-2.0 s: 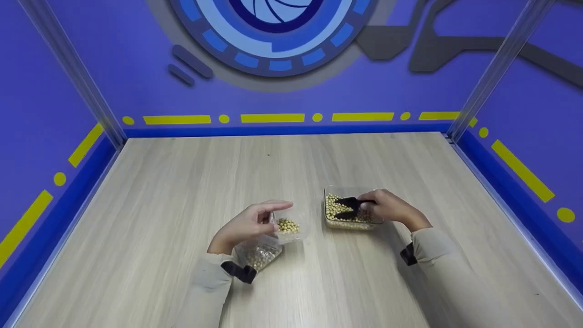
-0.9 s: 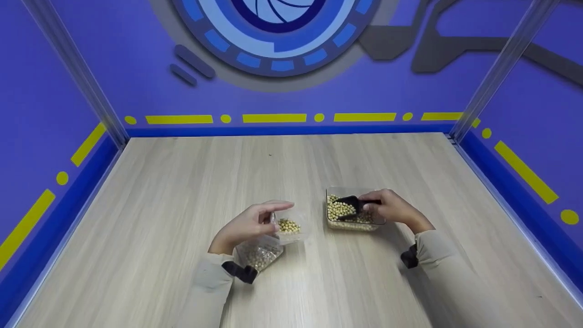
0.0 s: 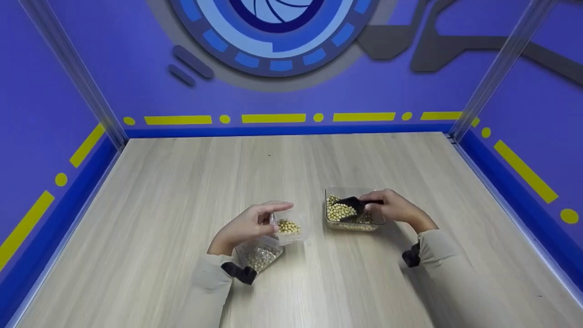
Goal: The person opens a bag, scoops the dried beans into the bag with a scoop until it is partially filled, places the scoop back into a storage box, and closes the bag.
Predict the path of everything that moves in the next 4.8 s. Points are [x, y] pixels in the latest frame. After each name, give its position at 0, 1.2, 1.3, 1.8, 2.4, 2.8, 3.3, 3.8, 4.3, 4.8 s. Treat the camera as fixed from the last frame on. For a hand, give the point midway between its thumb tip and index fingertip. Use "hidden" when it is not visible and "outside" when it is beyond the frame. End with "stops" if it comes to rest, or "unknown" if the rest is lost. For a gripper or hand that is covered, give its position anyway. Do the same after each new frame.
black plastic scoop: [350, 207] [352, 205] [352, 205] [352, 203] [351, 198] [345, 197] [329, 203] [318, 209] [312, 211] [310, 212]
right hand: [365, 206] [368, 203] [368, 203] [369, 201] [368, 196] [363, 196] [347, 200] [337, 206] [330, 208] [328, 207]

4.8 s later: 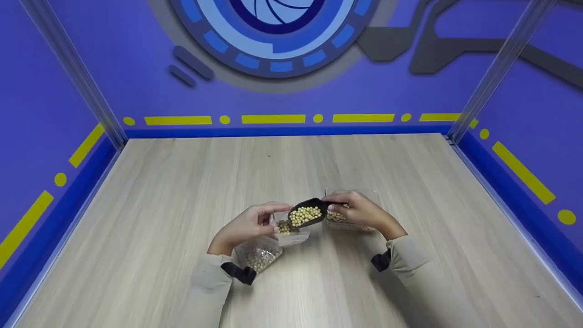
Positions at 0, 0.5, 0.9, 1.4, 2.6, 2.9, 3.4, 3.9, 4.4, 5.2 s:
black plastic scoop: [310, 212] [308, 212] [307, 212] [306, 211] [305, 210] [305, 210] [305, 208] [313, 201] [318, 198] [329, 196]
left hand: [287, 223] [287, 223] [286, 223] [285, 222] [285, 222] [284, 222] [283, 218] [275, 213] stops
right hand: [327, 208] [326, 206] [326, 206] [325, 204] [323, 202] [323, 202] [325, 202] [331, 198] [337, 196] [349, 195]

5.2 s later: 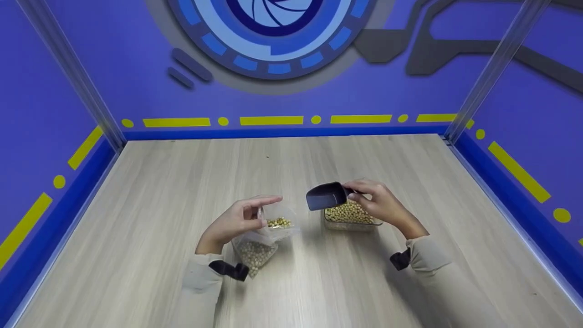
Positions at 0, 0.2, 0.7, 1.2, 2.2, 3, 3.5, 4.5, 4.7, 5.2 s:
black plastic scoop: [328, 196] [332, 196] [341, 199] [346, 202] [348, 209] [347, 208] [353, 207] stops
left hand: [277, 214] [276, 214] [275, 214] [276, 214] [274, 212] [273, 208] [271, 208] [271, 205] [270, 204] [266, 200]
right hand: [348, 195] [351, 197] [360, 199] [364, 202] [365, 208] [366, 199] [358, 192] [304, 232] [302, 231] [302, 224]

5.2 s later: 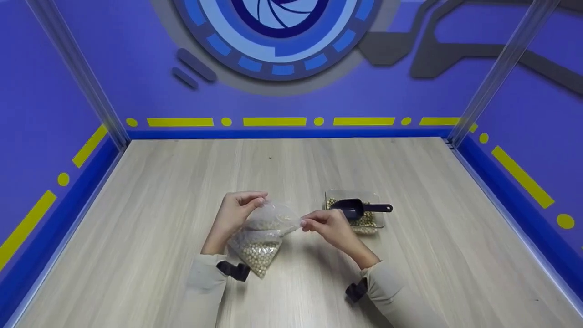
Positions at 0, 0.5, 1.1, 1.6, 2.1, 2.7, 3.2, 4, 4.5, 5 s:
clear zip bag of beans: [263, 237] [273, 231] [289, 222] [295, 217] stops
right hand: [304, 226] [311, 215] [323, 199] stops

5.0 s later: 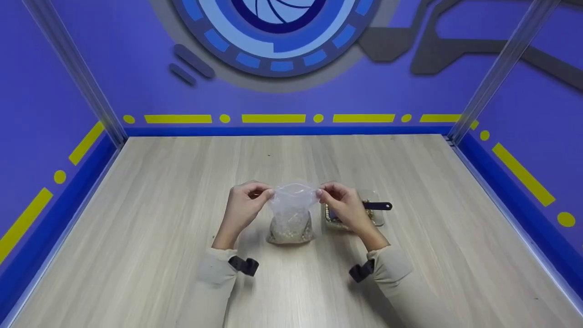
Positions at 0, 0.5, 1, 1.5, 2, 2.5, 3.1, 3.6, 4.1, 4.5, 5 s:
left hand: [277, 195] [280, 195] [282, 196] [281, 197] [284, 197] [285, 197] [286, 198] [288, 197] [288, 198] stops
right hand: [321, 196] [319, 196] [318, 198] [317, 199] [315, 197] [314, 198] [313, 198] [309, 198] stops

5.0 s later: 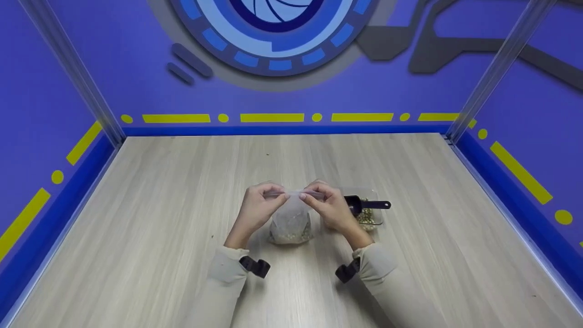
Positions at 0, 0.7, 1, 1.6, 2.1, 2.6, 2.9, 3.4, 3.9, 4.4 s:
clear zip bag of beans: [291, 218] [290, 218] [290, 218] [290, 218] [290, 217] [290, 216] [290, 215] [291, 212] [290, 207] [290, 206]
left hand: [291, 199] [287, 196] [287, 196] [287, 196] [284, 198] [277, 195] [277, 195] [273, 188] [268, 181] [266, 182]
right hand: [305, 200] [297, 199] [297, 199] [300, 198] [303, 198] [311, 197] [311, 195] [319, 187] [321, 183] [321, 190]

